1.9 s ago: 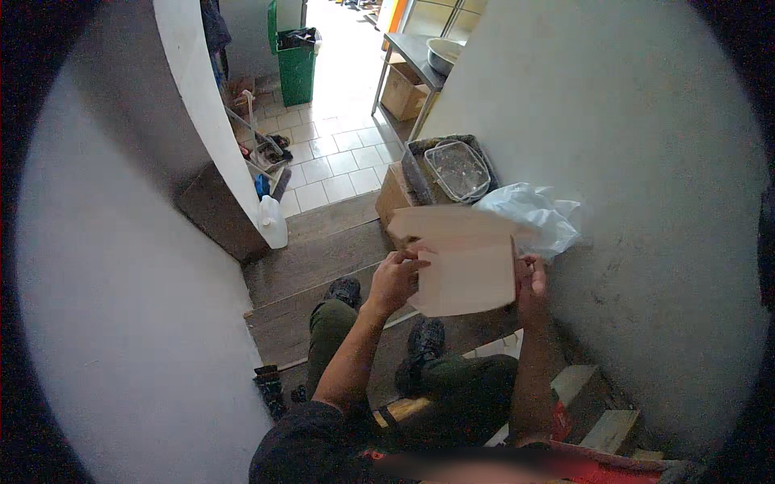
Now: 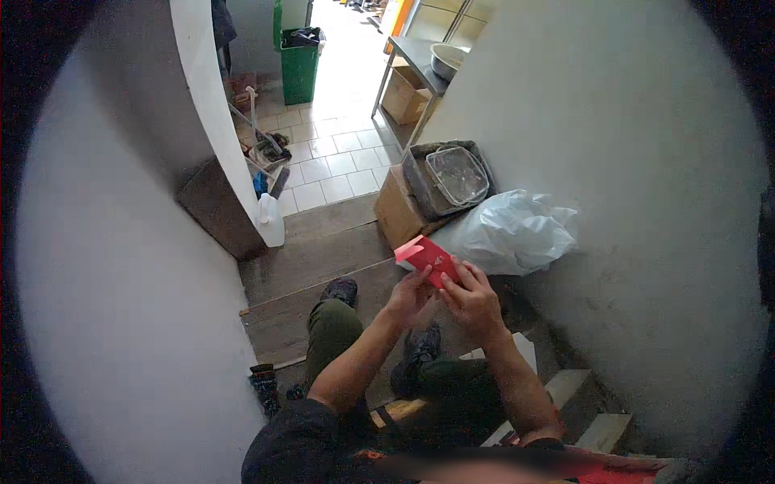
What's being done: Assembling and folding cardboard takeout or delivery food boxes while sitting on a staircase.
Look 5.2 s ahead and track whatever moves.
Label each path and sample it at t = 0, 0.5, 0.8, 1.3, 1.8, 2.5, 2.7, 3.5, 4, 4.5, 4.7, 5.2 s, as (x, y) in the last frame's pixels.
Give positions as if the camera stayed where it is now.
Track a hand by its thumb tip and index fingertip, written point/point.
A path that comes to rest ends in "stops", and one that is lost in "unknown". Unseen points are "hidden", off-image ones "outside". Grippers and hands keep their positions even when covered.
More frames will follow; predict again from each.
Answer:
red and white cardboard food box: (426, 266) (435, 268) (412, 281) (427, 273) (421, 287) (428, 301) (429, 300) (436, 281) (437, 283) (436, 295) stops
left hand: (425, 267)/(434, 262) (459, 305)/(464, 296) (446, 292)/(451, 284) (448, 293)/(449, 281) (454, 299)/(455, 288) (447, 294)/(450, 291) (449, 290)/(451, 287) (453, 289)/(455, 284) (453, 291)/(455, 281) (453, 291)/(457, 274) stops
right hand: (446, 291)/(444, 273) (463, 288)/(467, 273) (454, 288)/(459, 280) (447, 287)/(450, 271) (457, 292)/(464, 274) (458, 301)/(461, 276) (457, 297)/(463, 273) (456, 292)/(465, 273) (461, 284)/(472, 262) stops

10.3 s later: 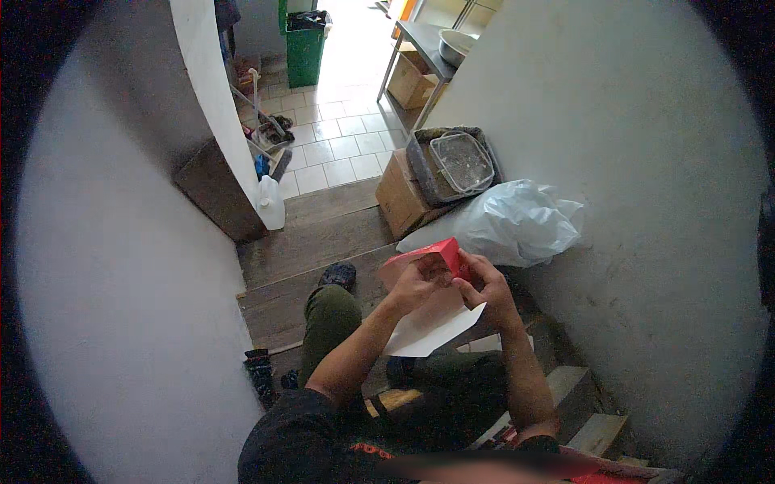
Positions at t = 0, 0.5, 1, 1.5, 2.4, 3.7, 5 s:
left hand: (451, 278)/(450, 258) (449, 275)/(450, 256) (450, 273)/(453, 261) (450, 271)/(451, 253) (447, 268)/(448, 251) (446, 267)/(449, 253) (442, 262)/(444, 247)

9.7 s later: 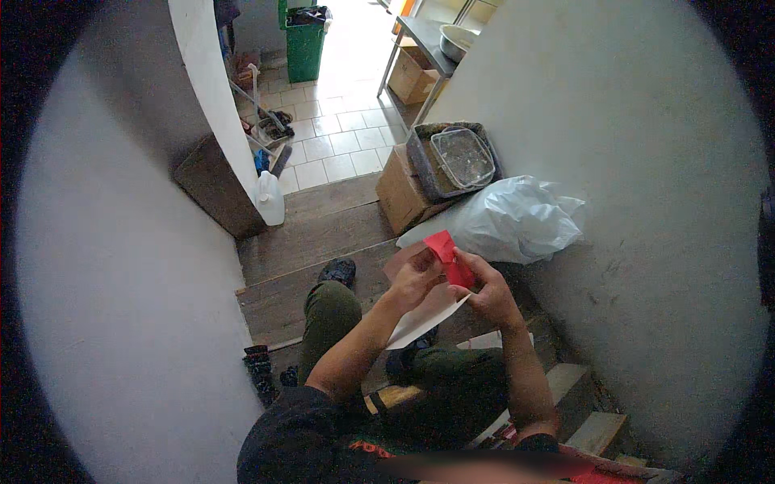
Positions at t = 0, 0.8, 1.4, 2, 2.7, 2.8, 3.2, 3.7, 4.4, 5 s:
red and white cardboard food box: (436, 287) (445, 276) (448, 266) (443, 268) (448, 228) (496, 228) (661, 369) outside outside outside
left hand: (440, 260)/(445, 248) (438, 256)/(452, 253) (440, 259)/(450, 262) (440, 257)/(447, 262) (458, 283)/(468, 271) (466, 288)/(480, 281) (611, 419)/(639, 425) outside outside outside
right hand: (450, 291)/(457, 249) (453, 285)/(465, 247) (448, 289)/(462, 250) (443, 289)/(455, 252) (485, 284)/(495, 252) (502, 307)/(509, 276) (605, 449)/(627, 429) outside outside outside

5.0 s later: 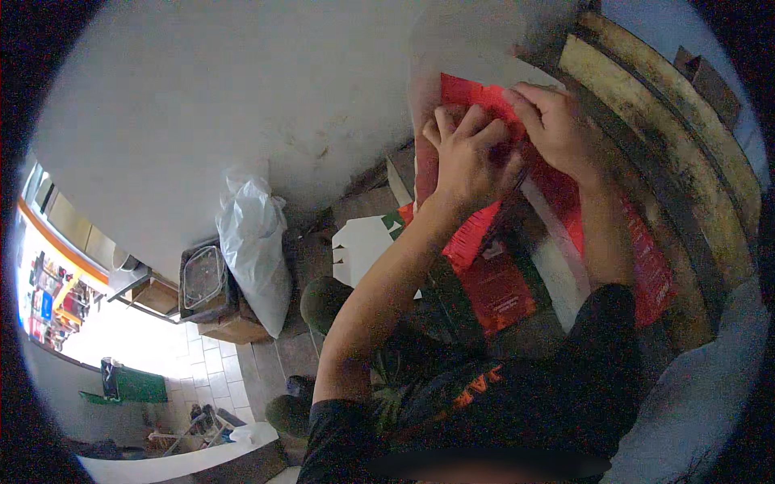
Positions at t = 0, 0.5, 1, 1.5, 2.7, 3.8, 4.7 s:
red and white cardboard food box: (472, 94) (473, 105) (465, 99) (470, 100) (480, 112) (486, 101) (486, 101)
flat red and white box blank: (363, 246) (363, 246) (363, 246) (363, 246) (363, 246) (363, 246) (376, 281)
left hand: (512, 155)/(502, 138) (489, 141)/(462, 102) (500, 158)/(500, 133) (462, 140)/(458, 117) (503, 155)/(482, 102) (358, 191)/(309, 152) (264, 361)/(262, 359)
right hand: (509, 99)/(512, 96) (496, 109)/(505, 105) (494, 104)/(502, 100) (501, 106)/(509, 107) (517, 88)/(510, 77) (386, 279)/(384, 271) (373, 280)/(383, 276)

